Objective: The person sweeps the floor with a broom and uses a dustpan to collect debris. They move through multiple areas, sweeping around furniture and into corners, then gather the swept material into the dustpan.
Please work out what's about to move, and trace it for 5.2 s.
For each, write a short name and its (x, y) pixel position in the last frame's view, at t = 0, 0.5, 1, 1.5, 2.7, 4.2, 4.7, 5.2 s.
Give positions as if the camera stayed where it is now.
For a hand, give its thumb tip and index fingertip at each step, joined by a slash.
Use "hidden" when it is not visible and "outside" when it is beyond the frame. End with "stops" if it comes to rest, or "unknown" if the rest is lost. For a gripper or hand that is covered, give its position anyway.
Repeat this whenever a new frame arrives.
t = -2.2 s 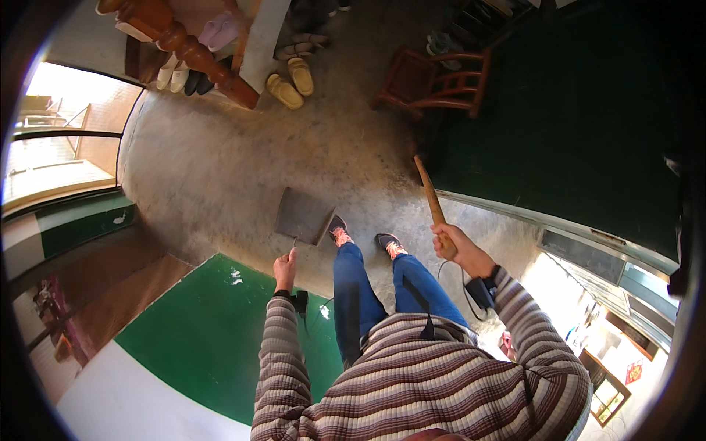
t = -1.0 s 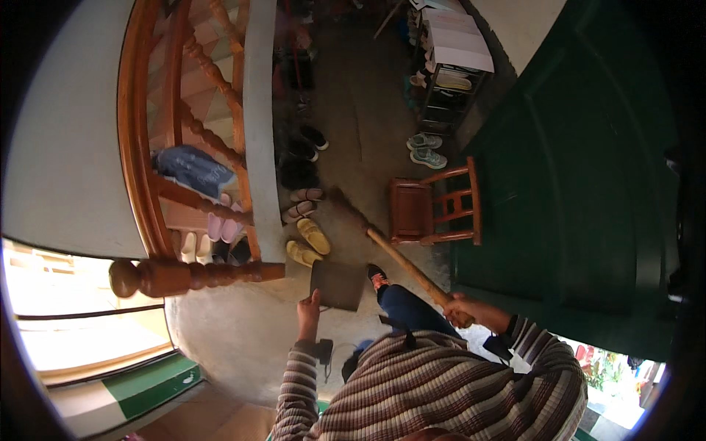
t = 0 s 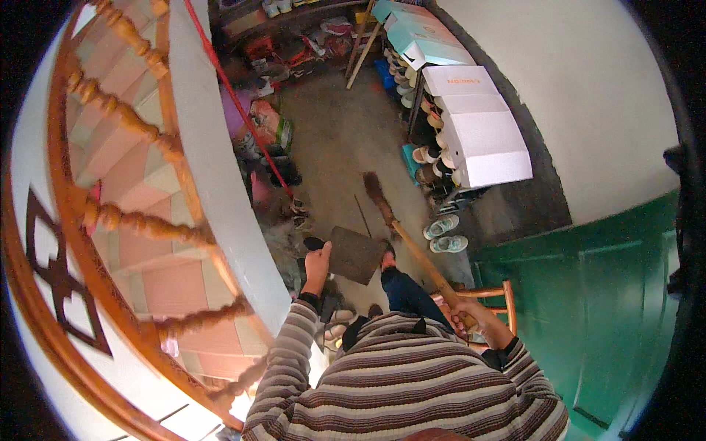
wooden-handled broom: (410, 245) (388, 136) (361, 102) (357, 74) (362, 67) (330, 69) (329, 96) (370, 149)
long-handled metal dustpan: (355, 255) (341, 157) (323, 116) (320, 112) (324, 112) (312, 124) (316, 140) (322, 172)
left hand: (329, 243)/(322, 262) (313, 162)/(307, 179) (317, 125)/(311, 138) (312, 123)/(310, 137) (314, 125)/(312, 137) (312, 138)/(313, 151) (314, 158)/(317, 170) (322, 192)/(326, 204)
right hand: (453, 308)/(453, 308) (416, 181)/(416, 182) (381, 131)/(384, 134) (354, 92)/(356, 95) (379, 77)/(377, 84) (351, 73)/(345, 70) (362, 108)/(349, 98) (429, 139)/(412, 142)

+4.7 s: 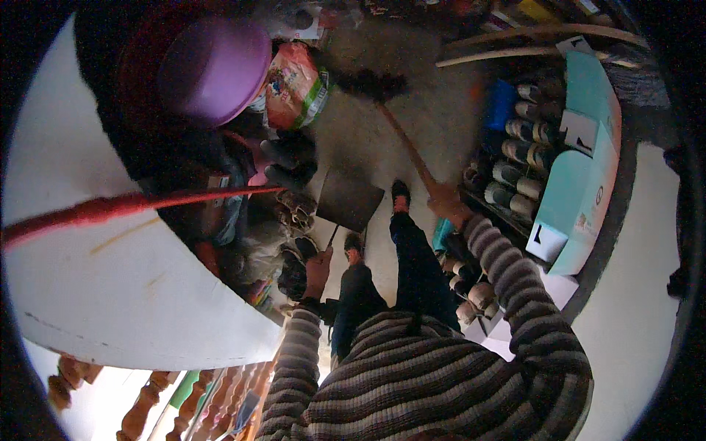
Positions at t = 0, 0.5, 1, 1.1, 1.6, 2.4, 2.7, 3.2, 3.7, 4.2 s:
wooden-handled broom: (402, 135) (402, 269) (452, 224) (448, 234) (375, 332) (373, 386) (384, 379) (367, 378) (340, 390) (342, 415)
long-handled metal dustpan: (349, 200) (337, 253) (343, 284) (344, 293) (331, 328) (324, 364) (326, 374) (319, 383) (309, 406) (311, 409)
left hand: (332, 249)/(331, 258) (326, 287)/(325, 293) (322, 317)/(318, 323) (321, 327)/(317, 330) (312, 347)/(309, 351) (300, 381)/(299, 381) (299, 387)/(295, 391) (301, 394)/(298, 397) (298, 412)/(294, 412) (291, 414)/(287, 415)
right hand: (432, 196)/(426, 166) (457, 321)/(444, 302) (449, 271)/(459, 248) (435, 277)/(445, 258) (386, 366)/(387, 356) (384, 416)/(389, 403) (374, 406)/(385, 392) (366, 401)/(375, 388) (348, 407)/(347, 398) (351, 430)/(350, 423)

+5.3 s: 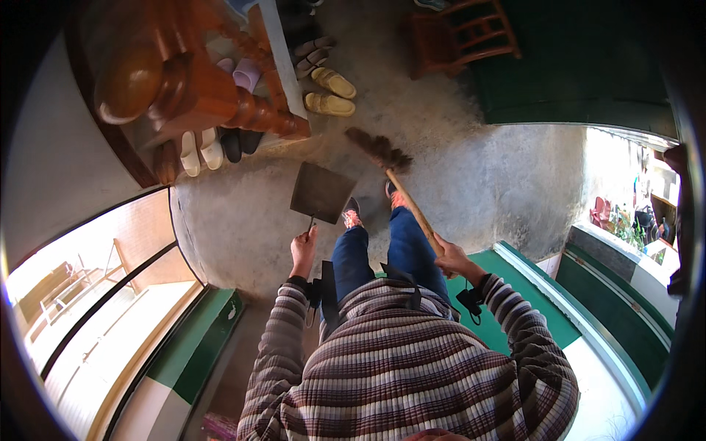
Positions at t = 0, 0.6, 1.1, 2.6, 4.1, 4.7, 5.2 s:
wooden-handled broom: (405, 197) (386, 162) (384, 167) (396, 203) (452, 269) (429, 275) (283, 273)
long-handled metal dustpan: (321, 193) (310, 223) (315, 219) (288, 203) (308, 211) (281, 233) (232, 254)
left hand: (315, 227)/(310, 242) (293, 252)/(294, 264) (296, 254)/(296, 267) (275, 229)/(268, 236) (264, 232)/(251, 240) (237, 256)/(230, 264) (221, 282)/(222, 287)
right hand: (440, 259)/(438, 230) (406, 224)/(409, 199) (408, 232)/(406, 204) (394, 273)/(406, 248) (425, 321)/(439, 306) (396, 300)/(397, 298) (264, 307)/(267, 306)

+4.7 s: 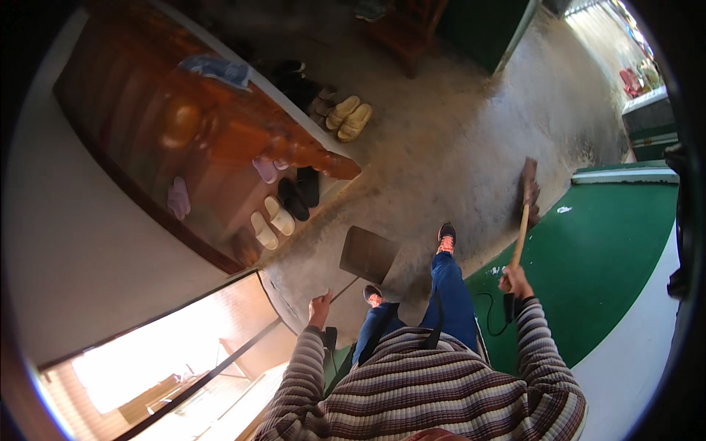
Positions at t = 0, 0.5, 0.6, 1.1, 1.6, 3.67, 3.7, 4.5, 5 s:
wooden-handled broom: (523, 226) (377, 284) (354, 291) (314, 290) (305, 291) (331, 291) (332, 288) (338, 339) (286, 332)
long-handled metal dustpan: (367, 255) (329, 297) (325, 304) (313, 314) (309, 318) (337, 340) (336, 339) (332, 340) (336, 344)
left hand: (331, 291)/(328, 303) (326, 327)/(330, 334) (326, 333)/(330, 340) (312, 341)/(320, 350) (318, 344)/(328, 353) (346, 359)/(356, 361) (346, 358)/(356, 361) (345, 348)/(353, 355) (360, 354)/(375, 356)
right hand: (504, 269)/(506, 268) (371, 329)/(374, 327) (358, 334)/(360, 336) (351, 322)/(352, 309) (320, 326)/(327, 302) (363, 277)/(343, 276) (371, 281)/(352, 273) (368, 350)/(362, 330) (298, 317)/(292, 312)

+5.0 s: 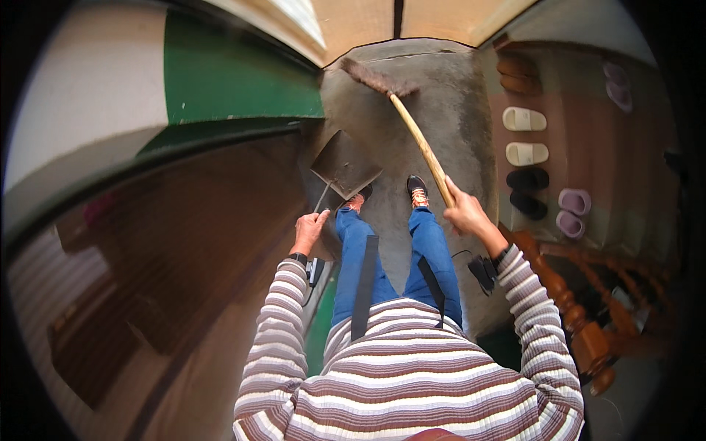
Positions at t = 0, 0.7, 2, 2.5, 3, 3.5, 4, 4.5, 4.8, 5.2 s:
wooden-handled broom: (414, 130) (364, 195) (374, 227) (381, 233) (399, 293) (392, 310) (384, 221) (428, 38) outside outside
long-handled metal dustpan: (345, 165) (343, 237) (373, 273) (383, 278) (389, 283) (427, 305) (416, 278) (372, 199) (363, 127) (357, 37)
left hand: (329, 212)/(319, 226) (350, 272)/(358, 281) (386, 302)/(398, 305) (396, 297)/(406, 301) (418, 307)/(425, 308) (444, 332)/(453, 334) (424, 325)/(436, 330) (384, 255)/(391, 267) (359, 175)/(362, 195) (377, 62)/(366, 87)
right hand: (449, 215)/(448, 180) (447, 234)/(430, 207) (438, 198)/(409, 202) (456, 256)/(430, 233) (472, 299)/(443, 282) (426, 293)/(418, 293) (447, 193)/(426, 192) (486, 33)/(492, 35) (466, 1)/(470, 2) outside

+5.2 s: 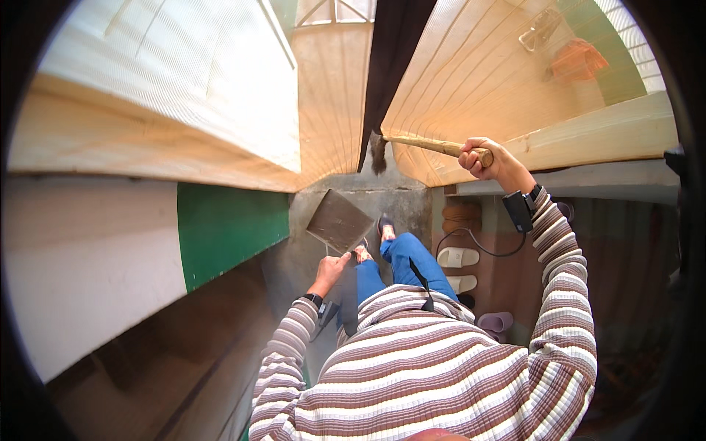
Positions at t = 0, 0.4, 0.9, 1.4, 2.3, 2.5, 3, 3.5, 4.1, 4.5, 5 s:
wooden-handled broom: (419, 142) (462, 97) (478, 81) (460, 95) (462, 14) (480, 42) (448, 19) (411, 15) (316, 59) (295, 36) (354, 8)
long-handled metal dustpan: (339, 222) (386, 174) (372, 87) (355, 33) outside outside outside (409, 3) (389, 16) (382, 18) (389, 6)
tan mesh curtain panel: (518, 94) (552, 99) (569, 189) (615, 276) (402, 127) stops
tan mesh curtain panel: (254, 110) (205, 130) (207, 167) hidden hidden hidden outside stops
left hand: (350, 253)/(338, 268) (371, 147)/(366, 165) (353, 63)/(351, 75) (346, 21)/(340, 34) outside outside outside outside outside outside outside
right hand: (465, 144)/(469, 149) (505, 106)/(505, 111) (522, 113)/(517, 110) (473, 113)/(473, 115) (468, 28)/(467, 29) (473, 48)/(473, 50) (417, 8)/(416, 9) outside/(369, 2) (296, 37)/(294, 39) (269, 6)/(271, 10) outside

